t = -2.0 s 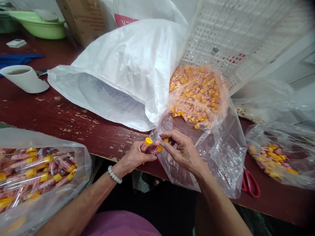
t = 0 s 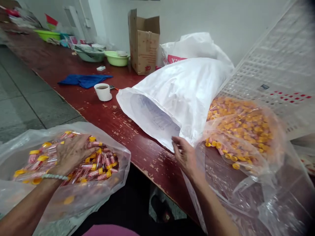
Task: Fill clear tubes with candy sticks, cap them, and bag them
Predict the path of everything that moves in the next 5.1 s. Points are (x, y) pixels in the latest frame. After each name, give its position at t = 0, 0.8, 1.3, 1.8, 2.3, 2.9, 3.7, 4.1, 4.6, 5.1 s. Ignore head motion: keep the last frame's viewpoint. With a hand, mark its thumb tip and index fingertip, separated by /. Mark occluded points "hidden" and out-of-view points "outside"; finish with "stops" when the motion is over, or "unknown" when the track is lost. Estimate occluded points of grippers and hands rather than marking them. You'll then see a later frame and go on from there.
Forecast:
bunch of clear tubes: hidden hidden (162, 156) (158, 158) (162, 163) (166, 164) (152, 157) (163, 157) (162, 161) (165, 163)
left hand: (93, 143)/(91, 142) (144, 149)/(149, 142) (157, 152)/(165, 149) (157, 161)/(157, 157) (166, 167)/(165, 160) (170, 165)/(170, 157) (160, 159)/(160, 154) (172, 160)/(170, 153) (175, 166)/(170, 159) (177, 169)/(172, 162)
right hand: (174, 143)/(172, 137) (166, 139)/(172, 129) (177, 144)/(174, 136) (163, 146)/(161, 139) (170, 164)/(169, 154) (166, 168)/(169, 156) (172, 144)/(170, 138) (179, 164)/(175, 159) (225, 153)/(231, 150) (212, 165)/(208, 157)

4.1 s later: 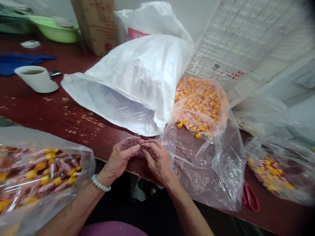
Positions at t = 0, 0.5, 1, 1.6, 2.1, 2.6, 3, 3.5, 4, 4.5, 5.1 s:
bunch of clear tubes: (132, 145) (133, 150) (136, 151) (144, 157) (148, 156) (158, 161) (157, 162) (159, 165) (152, 159) (158, 164) (157, 161)
candy stick with yellow cap: hidden hidden hidden hidden hidden (171, 161) (169, 161) (165, 162) (159, 153) (158, 154) (157, 155)
candy stick with yellow cap: hidden hidden hidden hidden (189, 148) (189, 148) (189, 148) (189, 148) (182, 154) (172, 162) (166, 159)
left hand: (141, 146)/(140, 139) (145, 151)/(142, 145) (148, 153)/(145, 148) (155, 159)/(151, 151) (160, 160)/(158, 151) (168, 168)/(167, 159) (167, 169)/(165, 161) (168, 170)/(165, 166) (161, 161)/(158, 157) (168, 170)/(164, 168) (166, 167)/(164, 163)
right hand: (149, 148)/(145, 144) (191, 128)/(196, 125) (181, 140)/(178, 135) (185, 141)/(188, 139) (196, 145)/(196, 142) (181, 164)/(172, 155) (179, 164)/(169, 152) (154, 179)/(164, 160) (183, 144)/(182, 143) (166, 163)/(167, 151) (156, 182)/(169, 150)

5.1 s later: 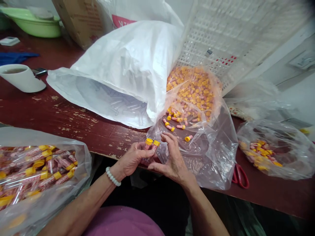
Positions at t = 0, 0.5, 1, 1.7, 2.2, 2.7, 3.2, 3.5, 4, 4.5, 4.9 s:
bunch of clear tubes: (149, 149) (148, 150) (152, 150) (154, 151) (139, 154) (39, 170) hidden hidden hidden hidden hidden
bunch of clear tubes: hidden hidden hidden hidden hidden hidden hidden hidden hidden (119, 110) (133, 130)
candy stick with yellow cap: (148, 144) (147, 145) (152, 145) (155, 148) hidden hidden hidden hidden hidden hidden hidden
candy stick with yellow cap: (188, 138) (188, 138) (187, 133) (164, 150) hidden hidden hidden hidden hidden hidden hidden
candy stick with yellow cap: hidden hidden hidden hidden hidden hidden hidden hidden hidden (169, 128) (161, 128)
left hand: (156, 153)/(156, 151) (154, 151)/(155, 150) (160, 153)/(158, 149) (162, 158)/(160, 157) (150, 163)/(149, 158) (59, 171)/(61, 170) (20, 165)/outside (35, 164)/(1, 155) (88, 118)/(97, 114) (126, 117)/(129, 114) (137, 132)/(139, 127)
right hand: (148, 168)/(158, 138) (157, 154)/(161, 137) (185, 135)/(184, 132) (166, 156)/(159, 145) (137, 170)/(142, 142) (77, 182)/(81, 147) (67, 170)/(69, 151) (69, 162)/(67, 146) (162, 124)/(166, 116) (170, 130)/(171, 126) (166, 133)/(164, 124)

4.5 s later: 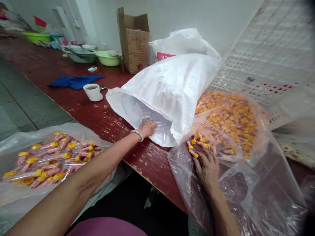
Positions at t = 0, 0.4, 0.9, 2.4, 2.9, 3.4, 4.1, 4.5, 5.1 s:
bunch of clear tubes: (148, 125) (158, 146) (162, 161) (181, 171) (189, 186) (199, 205) (155, 164) (136, 131) (142, 122)
candy stick with yellow cap: (193, 153) (188, 153) (165, 159) (178, 167) hidden hidden (152, 158) (135, 129) hidden
candy stick with yellow cap: hidden hidden hidden hidden hidden (206, 204) (160, 161) (141, 129) hidden
left hand: (152, 131)/(156, 129) (161, 150)/(165, 146) (162, 168)/(164, 166) (184, 176)/(183, 166) unknown
right hand: (195, 156)/(196, 152) (192, 160)/(191, 149) (180, 168)/(170, 158) (194, 178)/(191, 168) unknown

